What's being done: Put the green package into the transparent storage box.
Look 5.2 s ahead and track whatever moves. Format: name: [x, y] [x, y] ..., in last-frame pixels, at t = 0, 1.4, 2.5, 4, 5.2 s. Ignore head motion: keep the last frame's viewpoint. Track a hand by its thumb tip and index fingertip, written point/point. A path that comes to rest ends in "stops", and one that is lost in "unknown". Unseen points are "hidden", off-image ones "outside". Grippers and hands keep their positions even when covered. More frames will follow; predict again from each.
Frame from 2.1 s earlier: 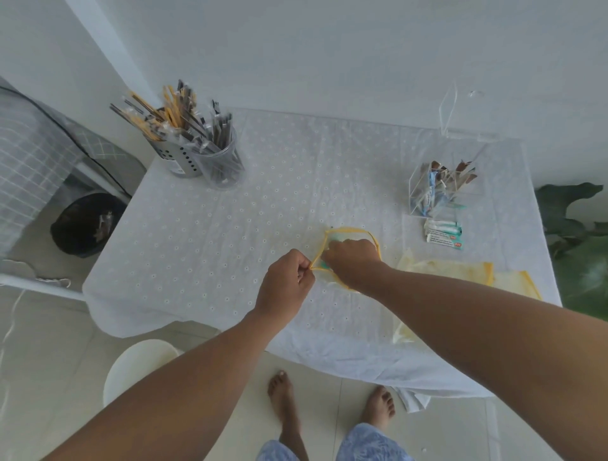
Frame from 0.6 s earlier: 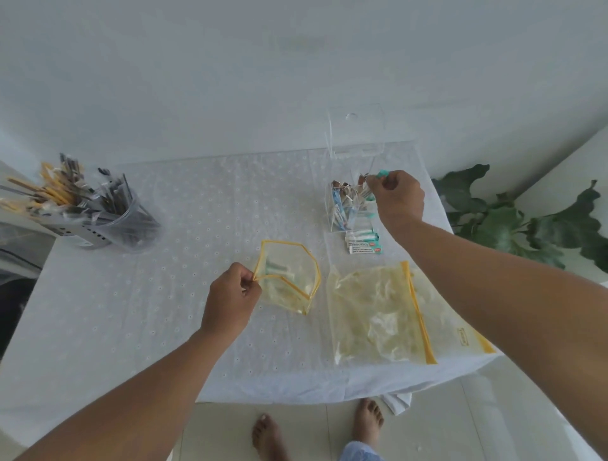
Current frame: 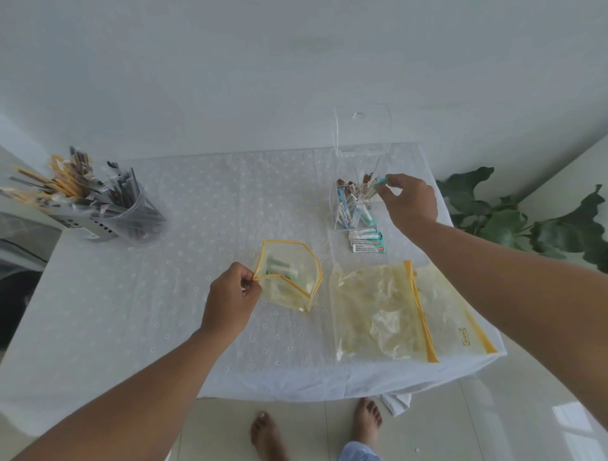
yellow-trimmed zip bag with yellow print: [288, 277] [275, 295] [272, 279] [298, 273] [295, 272]
green and white sachet: hidden hidden [264, 255] [382, 187] [367, 196]
left hand: [257, 284]/[251, 283] [247, 305]/[242, 304] [248, 290]/[244, 290] [270, 287]/[265, 287] [265, 287]/[260, 286]
right hand: [380, 181]/[387, 174] [267, 288]/[269, 281] [263, 268]/[272, 275] [400, 183]/[389, 183] [367, 185]/[361, 183]

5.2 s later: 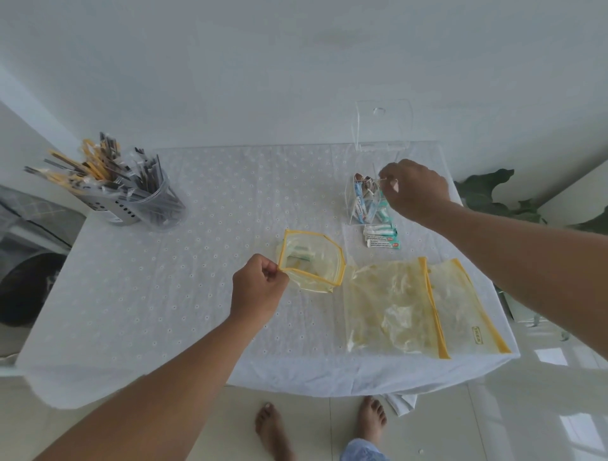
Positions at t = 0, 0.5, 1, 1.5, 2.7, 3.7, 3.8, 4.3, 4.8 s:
yellow-trimmed zip bag with yellow print: [311, 261] [308, 268] [294, 258] [294, 271] [274, 288] [295, 272] [296, 271] [292, 271] [302, 263]
green and white sachet: hidden hidden hidden hidden [272, 302] [392, 185] [391, 185] [384, 192] hidden
left hand: [281, 275]/[276, 273] [293, 282]/[290, 281] [277, 278]/[272, 277] [266, 278]/[261, 278] [244, 312]/[240, 315] [265, 295]/[261, 297] [264, 294]/[260, 297] [260, 294]/[256, 296] [271, 290]/[265, 291]
right hand: [385, 179]/[380, 177] [311, 270]/[309, 277] [303, 252]/[306, 257] [298, 271]/[304, 275] [292, 309]/[282, 304] [409, 190]/[406, 194] [404, 187]/[403, 191] [397, 186]/[391, 190] [357, 209]/[359, 208]

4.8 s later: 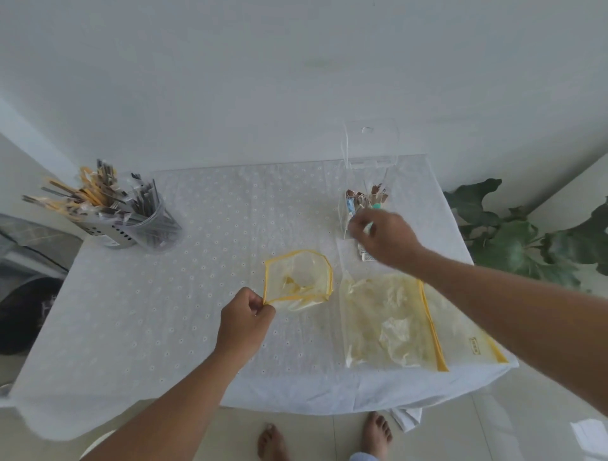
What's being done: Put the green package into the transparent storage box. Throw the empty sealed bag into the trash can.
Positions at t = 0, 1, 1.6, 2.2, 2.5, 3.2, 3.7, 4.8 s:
yellow-trimmed zip bag with yellow print: [297, 280] [320, 307] [342, 322] [338, 326] stops
green and white sachet: [377, 257] [377, 257] [377, 257] [377, 257] [377, 257] [377, 257] [369, 253] [380, 196]
left hand: [267, 309]/[261, 311] [317, 353]/[299, 283] [329, 367]/[319, 286] [332, 367]/[319, 285] [330, 365]/[314, 287] [280, 273]/[281, 265] [287, 260]/[278, 244] [289, 260]/[277, 239]
right hand: [349, 226]/[351, 224] [344, 327]/[340, 333] [377, 343]/[366, 313] [348, 320]/[350, 294] [341, 323]/[348, 294] [349, 265]/[348, 264] [371, 253]/[360, 245] [386, 188]/[389, 182]

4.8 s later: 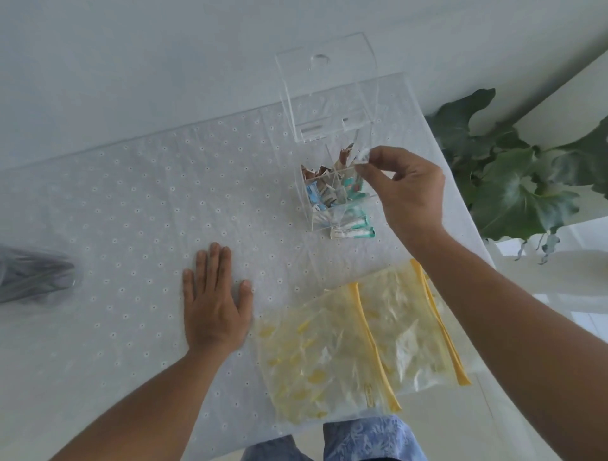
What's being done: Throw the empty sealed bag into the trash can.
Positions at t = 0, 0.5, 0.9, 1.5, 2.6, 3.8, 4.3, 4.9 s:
clear hinged box lid: [328, 84] [328, 84] [328, 84] [328, 84] [328, 84] [320, 81] [331, 144] [337, 156]
small bunch of green and white sachets: [352, 229] [352, 229] [345, 229] [351, 252] [349, 177] [347, 184] hidden hidden
right hand: [364, 164]/[368, 154] [362, 175]/[343, 173] [358, 240]/[341, 228] [347, 253]/[340, 247] [357, 185]/[359, 166] [273, 48]/[300, 36] [312, 169]/[333, 97] [314, 207]/[338, 176]

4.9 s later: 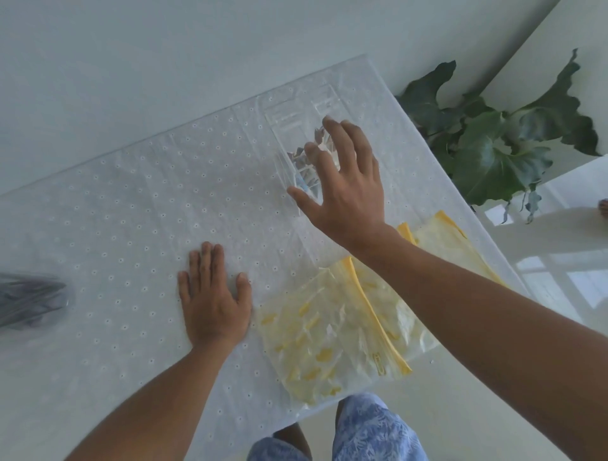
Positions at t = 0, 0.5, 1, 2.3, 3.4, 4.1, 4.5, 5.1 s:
yellow-trimmed zip bag with yellow print: [328, 333] [328, 333] [328, 333] [339, 334] [156, 431] outside outside outside
crinkled yellow-trimmed zip bag: [401, 309] [401, 309] [401, 309] [399, 292] [173, 396] outside outside outside
yellow-trimmed zip bag with logo: [448, 247] [448, 247] [448, 247] [443, 272] [147, 405] outside outside outside
left hand: [238, 276]/[213, 250] [237, 277]/[214, 251] [237, 277]/[215, 251] [318, 348]/[278, 315] [147, 426]/[140, 421] outside outside outside
right hand: [294, 186]/[313, 152] [306, 197]/[314, 146] [320, 196]/[331, 138] [426, 283]/[451, 273] [161, 428]/[186, 414] outside outside outside

